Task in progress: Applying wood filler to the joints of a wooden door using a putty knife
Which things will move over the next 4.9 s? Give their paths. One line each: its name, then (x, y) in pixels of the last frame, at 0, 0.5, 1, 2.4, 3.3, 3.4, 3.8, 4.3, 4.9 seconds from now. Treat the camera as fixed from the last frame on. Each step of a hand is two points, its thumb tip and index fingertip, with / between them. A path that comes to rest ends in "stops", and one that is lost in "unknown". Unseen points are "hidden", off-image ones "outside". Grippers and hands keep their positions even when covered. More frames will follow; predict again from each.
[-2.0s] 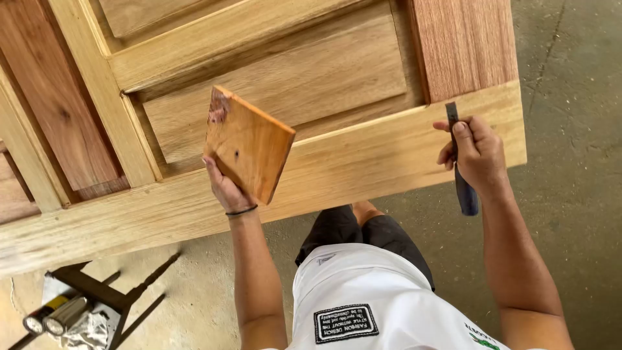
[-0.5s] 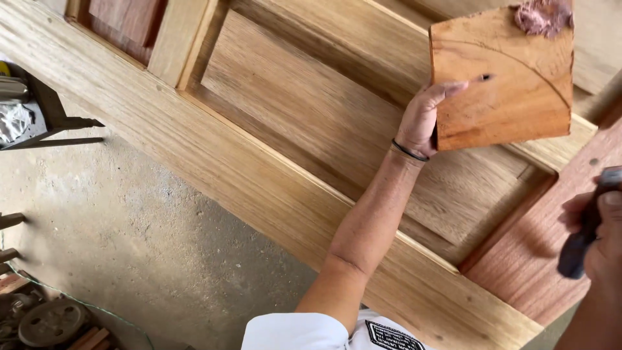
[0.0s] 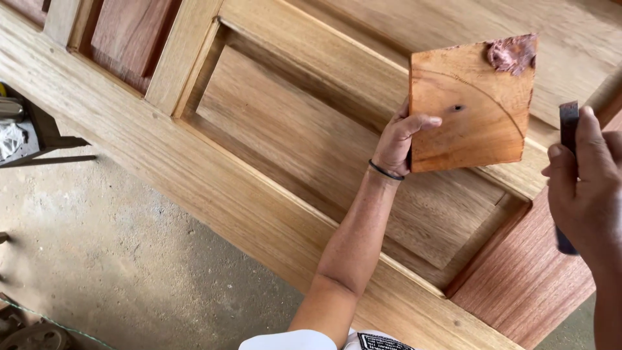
wooden board with filler: (471, 105) (462, 101) (462, 102) (427, 99) (417, 99) (417, 100) (416, 101) (412, 109) (421, 113)
black-handled putty knife: (568, 175) (621, 169) outside (611, 213) (607, 238) (607, 238) (599, 236) (589, 247) (588, 244)
left hand: (437, 122)/(440, 94) (431, 126)/(430, 99) (427, 128)/(426, 99) (403, 110)/(398, 87) (398, 103)/(398, 79) (397, 104)/(398, 79) (398, 105)/(398, 84) (394, 104)/(395, 89) (401, 105)/(400, 91)
right hand: (561, 147)/(580, 108) (553, 119)/(546, 97) (573, 84)/(571, 78) (559, 195)/(544, 187) (538, 207)/(525, 197) (540, 206)/(527, 197) (549, 213)/(529, 196) (541, 227)/(532, 210) (536, 214)/(523, 200)

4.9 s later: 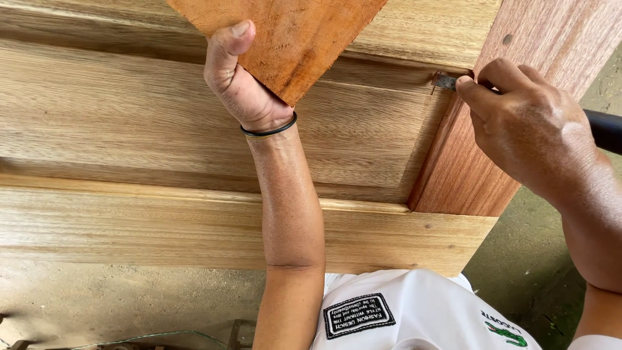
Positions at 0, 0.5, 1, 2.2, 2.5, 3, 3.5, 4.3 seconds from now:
wooden board with filler: (282, 27) (285, 32) (284, 32) (287, 41) (291, 45) (293, 44) (294, 43) (296, 37)
black-handled putty knife: (546, 113) (542, 119) (550, 111) (546, 104) (538, 112) (535, 139) (542, 128) (545, 132)
left hand: (244, 29)/(230, 4) (245, 31)/(235, 13) (245, 29)/(236, 37) (243, 28)/(232, 24) (249, 30)/(240, 25) unknown
right hand: (480, 95)/(462, 82) (484, 107)/(476, 104) (496, 106)/(488, 104) (490, 98)/(488, 99) (479, 100)/(476, 97) (471, 111)/(467, 122) (472, 101)/(461, 91) (480, 111)/(467, 110)

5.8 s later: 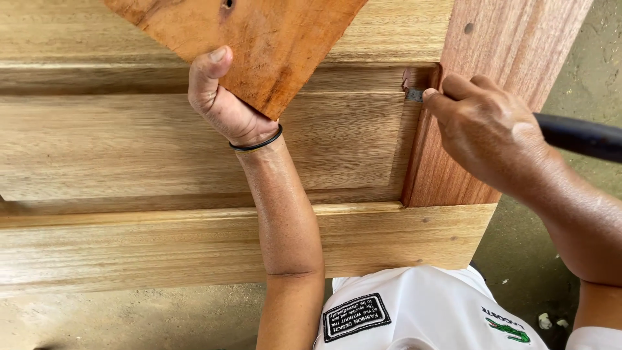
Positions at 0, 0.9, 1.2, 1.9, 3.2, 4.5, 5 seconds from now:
wooden board with filler: (248, 31) (246, 16) (248, 7) (243, 12) outside (274, 17) (267, 22)
black-handled putty knife: (530, 124) (550, 137) (540, 126) (535, 141) (494, 86) (535, 125) (496, 122)
left hand: (222, 53)/(209, 24) (226, 55)/(204, 8) (228, 53)/(199, 4) (226, 54)/(203, 6) (251, 58)/outside (248, 58)/(227, 24) (240, 58)/(211, 17)
right hand: (447, 106)/(432, 99) (457, 116)/(442, 105) (446, 113)/(439, 112) (444, 125)/(442, 125) (399, 75)/(382, 51) (447, 107)/(436, 87) (431, 128)/(414, 90)

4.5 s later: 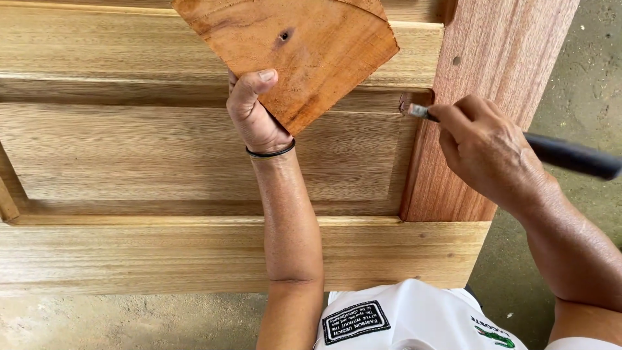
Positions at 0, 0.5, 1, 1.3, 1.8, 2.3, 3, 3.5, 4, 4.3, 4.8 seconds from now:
wooden board with filler: (292, 45) (285, 48) (285, 46) (284, 42) (285, 31) (286, 29) (314, 37) (313, 37) (317, 41) (291, 47) (281, 46)
black-handled putty knife: (520, 144) (486, 142) (488, 136) (470, 139) (569, 117) (570, 120) (474, 66) (473, 29) outside (520, 85) (529, 124)
left hand: (267, 77)/(251, 49) (260, 77)/(238, 42) (262, 78)/(244, 49) (263, 77)/(249, 63) (263, 77)/(245, 36) (264, 75)/(244, 31) (296, 87)/(278, 51) (298, 88)/(280, 48) (306, 91)/(290, 58) (276, 79)/(252, 39) (260, 80)/(253, 91)
right hand: (442, 127)/(431, 109) (428, 147)/(412, 112) (428, 145)/(422, 132) (441, 138)/(445, 124) (535, 89)/(535, 99) (545, 87)/(537, 79) (413, 37)/(401, 9) outside outside/(424, 17) (450, 78)/(427, 77) (450, 128)/(430, 124)

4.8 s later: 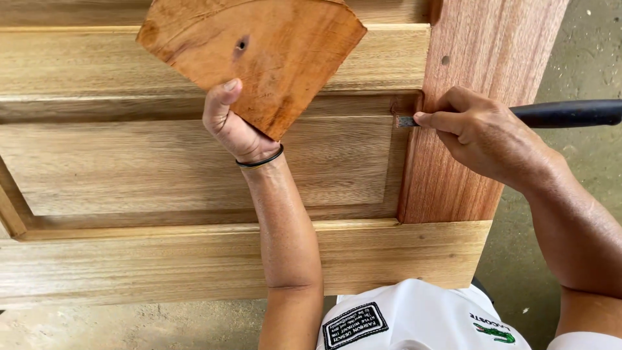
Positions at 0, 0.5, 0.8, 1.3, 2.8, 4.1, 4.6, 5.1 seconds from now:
wooden board with filler: (255, 51) (256, 53) (254, 54) (253, 56) (283, 44) (268, 52) (260, 39) (256, 44)
black-handled putty knife: (515, 117) (513, 121) (510, 144) (516, 144) (499, 124) (499, 109) (514, 149) (508, 138)
left hand: (235, 86)/(230, 97) (237, 85)/(222, 55) (237, 85)/(225, 67) (234, 83)/(219, 55) (263, 87)/(240, 37) (254, 88)/(222, 40) (244, 82)/(224, 38) (241, 82)/(224, 37)
right hand: (435, 124)/(415, 121) (438, 127)/(413, 116) (439, 139)/(414, 117) (436, 131)/(414, 126) (429, 108)/(412, 89) (432, 99)/(412, 100) (436, 143)/(418, 129) (442, 141)/(420, 129)

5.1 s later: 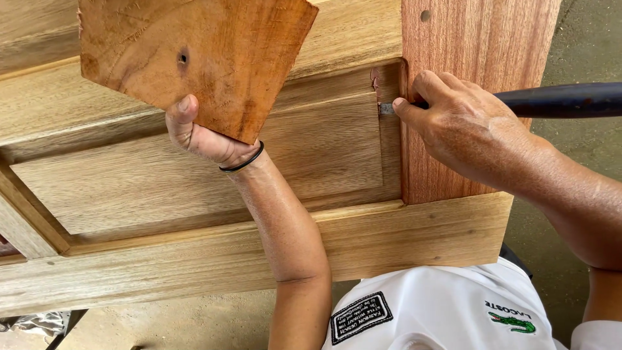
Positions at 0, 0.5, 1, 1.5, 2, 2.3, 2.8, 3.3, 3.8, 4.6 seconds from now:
wooden board with filler: (196, 55) (198, 60) (198, 62) (204, 61) (208, 59) (225, 52) (221, 53) (230, 64) (213, 62) (215, 68)
black-handled putty knife: (507, 104) (509, 144) (506, 120) (504, 139) (508, 122) (434, 99) (409, 30) outside (508, 143) (494, 120)
left hand: (190, 99)/(161, 57) (191, 101)/(158, 61) (190, 99)/(161, 60) (197, 97)/(163, 56) (198, 98)/(176, 55) (216, 99)/(182, 59) (230, 97)/(202, 78) (233, 100)/(191, 64) (205, 100)/(166, 58) (210, 102)/(181, 61)
right hand: (430, 118)/(404, 108) (421, 133)/(414, 129) (423, 122)/(397, 113) (414, 132)/(398, 119) (432, 112)/(403, 101) (348, 85)/(327, 61) outside (308, 1)/(294, 4) (421, 144)/(404, 130) (417, 139)/(402, 117)

